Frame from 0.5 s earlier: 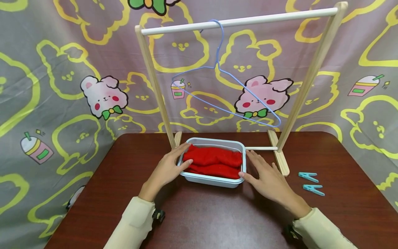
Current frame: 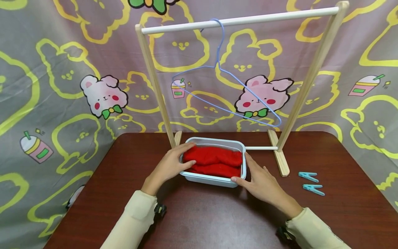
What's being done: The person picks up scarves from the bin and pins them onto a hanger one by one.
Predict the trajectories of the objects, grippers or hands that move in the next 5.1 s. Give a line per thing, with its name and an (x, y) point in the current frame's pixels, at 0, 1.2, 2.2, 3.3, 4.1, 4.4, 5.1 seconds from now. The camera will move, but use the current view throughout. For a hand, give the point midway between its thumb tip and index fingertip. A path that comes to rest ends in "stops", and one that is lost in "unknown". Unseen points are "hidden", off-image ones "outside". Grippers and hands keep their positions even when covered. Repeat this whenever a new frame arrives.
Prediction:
red scarf: (213, 161) (215, 161) (214, 161) (213, 159) (213, 159) (213, 158) (210, 153)
left hand: (195, 153) (201, 157) (201, 151) (202, 143) (202, 143) (202, 140) (197, 129)

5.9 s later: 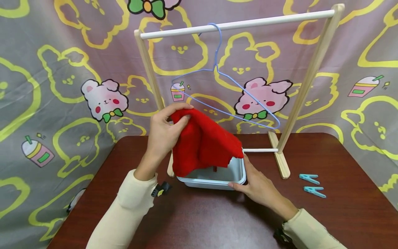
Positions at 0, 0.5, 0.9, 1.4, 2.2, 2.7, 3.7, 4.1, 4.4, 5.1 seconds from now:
red scarf: (202, 143) (197, 140) (194, 138) (191, 136) stops
left hand: (191, 111) (185, 105) (181, 103) (178, 100) stops
right hand: (234, 167) (236, 167) (246, 155) (261, 131) (251, 110) (244, 109) (242, 102) (244, 99) (246, 98) (251, 108)

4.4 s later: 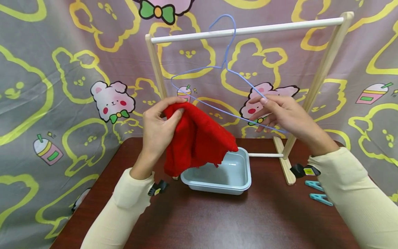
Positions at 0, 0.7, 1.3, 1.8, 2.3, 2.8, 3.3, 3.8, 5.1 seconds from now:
red scarf: (195, 138) (197, 137) (203, 130) (210, 124) (215, 120) (221, 126) (217, 131) (216, 133) (213, 133)
blue wire hanger: (227, 95) (229, 104) (224, 124) (225, 136) (225, 145) (226, 147) (225, 146) (225, 144) (224, 143)
left hand: (183, 103) (184, 102) (186, 94) (189, 84) (198, 78) (205, 83) (207, 89) (205, 94) (203, 96)
right hand: (253, 102) (258, 112) (257, 130) (256, 142) (259, 154) (257, 154) (258, 155) (260, 152) (256, 151)

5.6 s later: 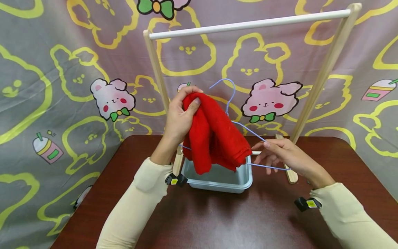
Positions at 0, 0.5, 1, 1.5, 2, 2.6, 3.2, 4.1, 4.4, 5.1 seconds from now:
red scarf: (213, 133) (213, 131) (215, 129) (215, 134) (216, 138) (218, 142) (222, 142) (224, 147) stops
blue wire hanger: (225, 140) (224, 142) (223, 144) (224, 140) (228, 132) (233, 123) (236, 111) (237, 103) (238, 101) (235, 96)
left hand: (201, 95) (200, 93) (198, 90) (200, 94) (205, 101) (207, 108) (208, 109) (205, 117) (205, 114) (216, 118)
right hand: (258, 148) (257, 149) (257, 151) (257, 149) (263, 141) (267, 134) (272, 123) (278, 114) (280, 112) (281, 107)

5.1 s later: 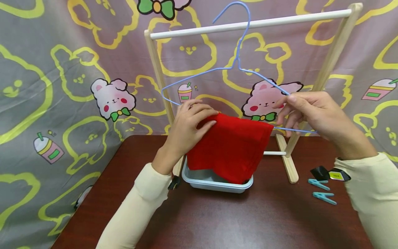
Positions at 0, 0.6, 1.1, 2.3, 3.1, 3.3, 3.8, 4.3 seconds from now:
blue wire hanger: (235, 96) (231, 95) (226, 96) (225, 89) (233, 92) (232, 93) (233, 93) (230, 96)
left hand: (216, 118) (258, 127) (257, 118) (267, 121) (201, 113) (197, 112) (189, 109) (166, 91)
right hand: (281, 106) (279, 105) (274, 107) (275, 101) (285, 104) stops

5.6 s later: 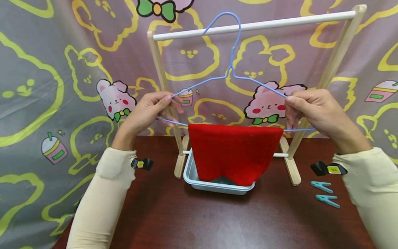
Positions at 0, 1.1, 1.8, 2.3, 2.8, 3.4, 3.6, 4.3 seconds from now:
red scarf: (233, 153) (225, 158) (224, 156) (224, 152) (224, 150) stops
blue wire hanger: (230, 102) (226, 109) (221, 103) (219, 98) stops
teal clothespin: (322, 186) (322, 186) (322, 186) (323, 188) (323, 188) (323, 184) (322, 178) (312, 153)
left hand: (178, 101) (168, 111) (162, 108) (159, 104) stops
right hand: (288, 108) (306, 129) (326, 173) (325, 184) (326, 187) (328, 185) (325, 178) (315, 151)

